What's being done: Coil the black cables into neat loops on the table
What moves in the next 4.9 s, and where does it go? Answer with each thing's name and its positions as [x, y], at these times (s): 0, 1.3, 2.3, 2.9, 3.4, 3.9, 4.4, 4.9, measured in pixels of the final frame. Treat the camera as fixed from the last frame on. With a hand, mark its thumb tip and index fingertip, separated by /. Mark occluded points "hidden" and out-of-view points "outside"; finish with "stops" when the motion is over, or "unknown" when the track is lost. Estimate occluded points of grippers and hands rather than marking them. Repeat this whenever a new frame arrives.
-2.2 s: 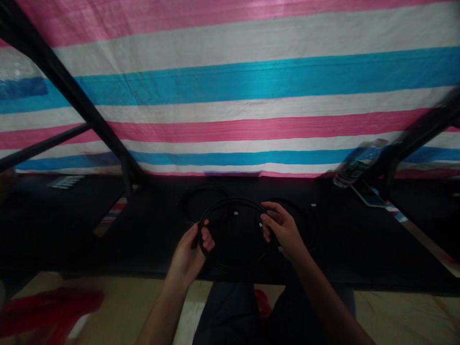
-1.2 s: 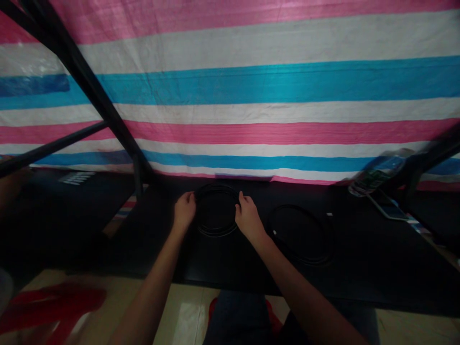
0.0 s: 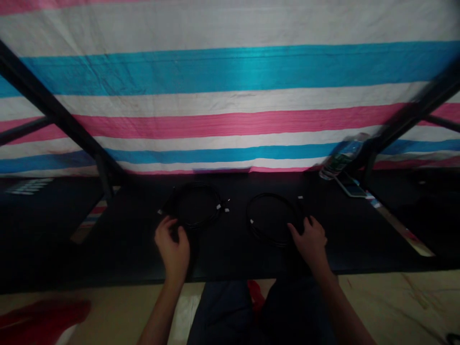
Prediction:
black cable: [274, 219] [265, 232] [265, 230] [266, 225] [267, 227] [267, 228] [270, 231] [268, 235]
left hand: [185, 227]/[181, 221] [253, 199]/[254, 201] [252, 200]/[252, 202] [253, 198]/[250, 197] [254, 221]/[250, 224] [261, 211]/[263, 216] [251, 213]/[255, 212] [255, 211]/[259, 210]
right hand: [293, 222]/[303, 217] [260, 204]/[256, 203] [260, 194]/[259, 198] [268, 193]/[264, 193] [271, 205]/[272, 206] [266, 206]/[265, 207] [287, 201]/[279, 203] [272, 206]/[267, 207]

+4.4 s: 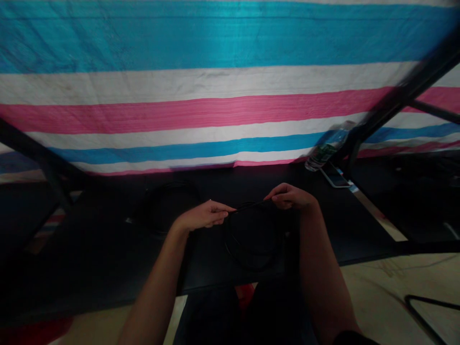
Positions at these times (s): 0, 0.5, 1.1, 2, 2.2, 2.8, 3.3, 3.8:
black cable: [252, 235] [251, 239] [254, 235] [253, 240] [247, 241] [256, 226] [242, 223] [239, 230]
left hand: [231, 216]/[238, 213] [237, 212]/[242, 209] [235, 204]/[238, 196] [236, 208]/[241, 203] [237, 207]/[241, 201] [205, 224]/[210, 218] [118, 267]/[125, 259] unknown
right hand: [270, 199]/[263, 201] [255, 206]/[251, 206] [251, 195]/[248, 195] [251, 201]/[247, 202] [245, 202]/[242, 202] [269, 202]/[262, 205] [266, 208]/[258, 210] [243, 204]/[239, 209]

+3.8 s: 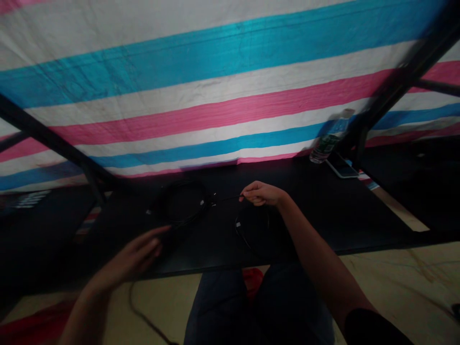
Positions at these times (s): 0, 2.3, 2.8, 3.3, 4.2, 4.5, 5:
black cable: [241, 218] [184, 224] [189, 220] [199, 201] [230, 240] [214, 221] [215, 213]
right hand: [243, 195]/[240, 200] [292, 205]/[312, 213] [308, 182]/[329, 196] [301, 190]/[317, 206] [252, 204]/[270, 220] [284, 187]/[294, 199] [299, 171]/[311, 181]

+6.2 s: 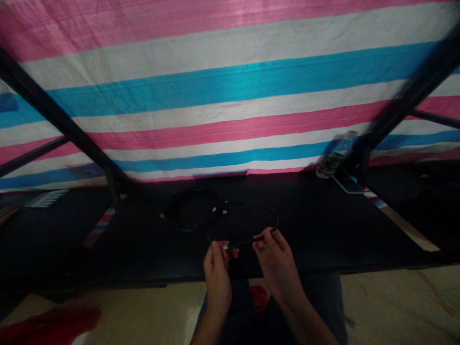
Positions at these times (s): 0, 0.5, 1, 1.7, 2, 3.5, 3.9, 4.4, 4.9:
black cable: [242, 225] [238, 231] [246, 253] [248, 242] [242, 245] [279, 193] [255, 200] [252, 207] [242, 210]
left hand: [216, 240]/[227, 249] [200, 224]/[218, 254] [238, 237]/[239, 264] [223, 223]/[229, 232] [228, 220]/[226, 217] [206, 261]/[211, 269] [215, 235]/[224, 246] [238, 226]/[231, 233] [224, 216]/[213, 221]
right hand: [267, 232]/[267, 232] [226, 274]/[225, 277] [241, 268]/[232, 254] [268, 215]/[267, 213] [265, 236]/[262, 240] [329, 176]/[319, 187] [301, 200]/[297, 211] [286, 214]/[281, 224] [256, 239]/[249, 244]

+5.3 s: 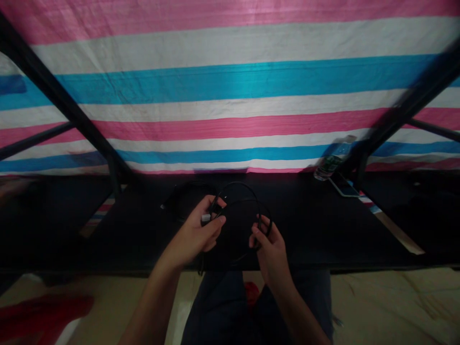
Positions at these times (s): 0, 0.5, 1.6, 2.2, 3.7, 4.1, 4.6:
black cable: [239, 218] [234, 238] [235, 221] [237, 229] [242, 215] [236, 214] [230, 208]
left hand: [228, 215]/[225, 207] [229, 239]/[239, 234] [216, 209]/[213, 222] [239, 211]/[233, 213] [203, 202]/[199, 221] [200, 211]/[199, 215] [194, 205]/[194, 205]
right hand: [253, 227]/[257, 219] [240, 231]/[219, 213] [257, 199]/[258, 197] [247, 205]/[246, 208] [274, 205]/[285, 213] [268, 204]/[271, 199] [267, 201]/[275, 210]

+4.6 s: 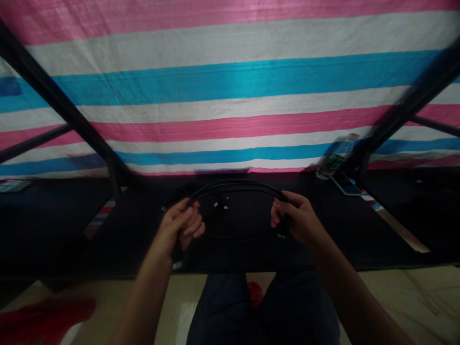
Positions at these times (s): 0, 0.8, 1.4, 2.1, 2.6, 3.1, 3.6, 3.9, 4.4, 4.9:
black cable: [195, 204] [195, 204] [195, 204] [194, 204] [211, 207] [243, 203] [244, 202] [245, 203] [248, 201] [256, 203]
black cable: [235, 211] [235, 218] [199, 202] [196, 203] [212, 206] [244, 203] [244, 203] [246, 203] [248, 201] [256, 202]
black cable: hidden hidden hidden [197, 207] [212, 209] [244, 206] [244, 205] [245, 205] [248, 203] [256, 203]
left hand: [198, 208]/[198, 207] [201, 205]/[195, 224] [173, 196]/[175, 191] [178, 199]/[175, 193] [192, 203]/[188, 194] [226, 201]/[221, 192] [216, 185]/[221, 184] [220, 183]/[224, 182] [220, 186]/[226, 182] [222, 190]/[223, 193]
right hand: [272, 203]/[281, 212] [267, 198]/[276, 213] [223, 190]/[223, 181] [215, 194]/[213, 188] [229, 196]/[227, 186] [259, 194]/[258, 186] [278, 181]/[265, 185] [270, 180]/[258, 184] [262, 186]/[259, 180] [278, 180]/[275, 180]

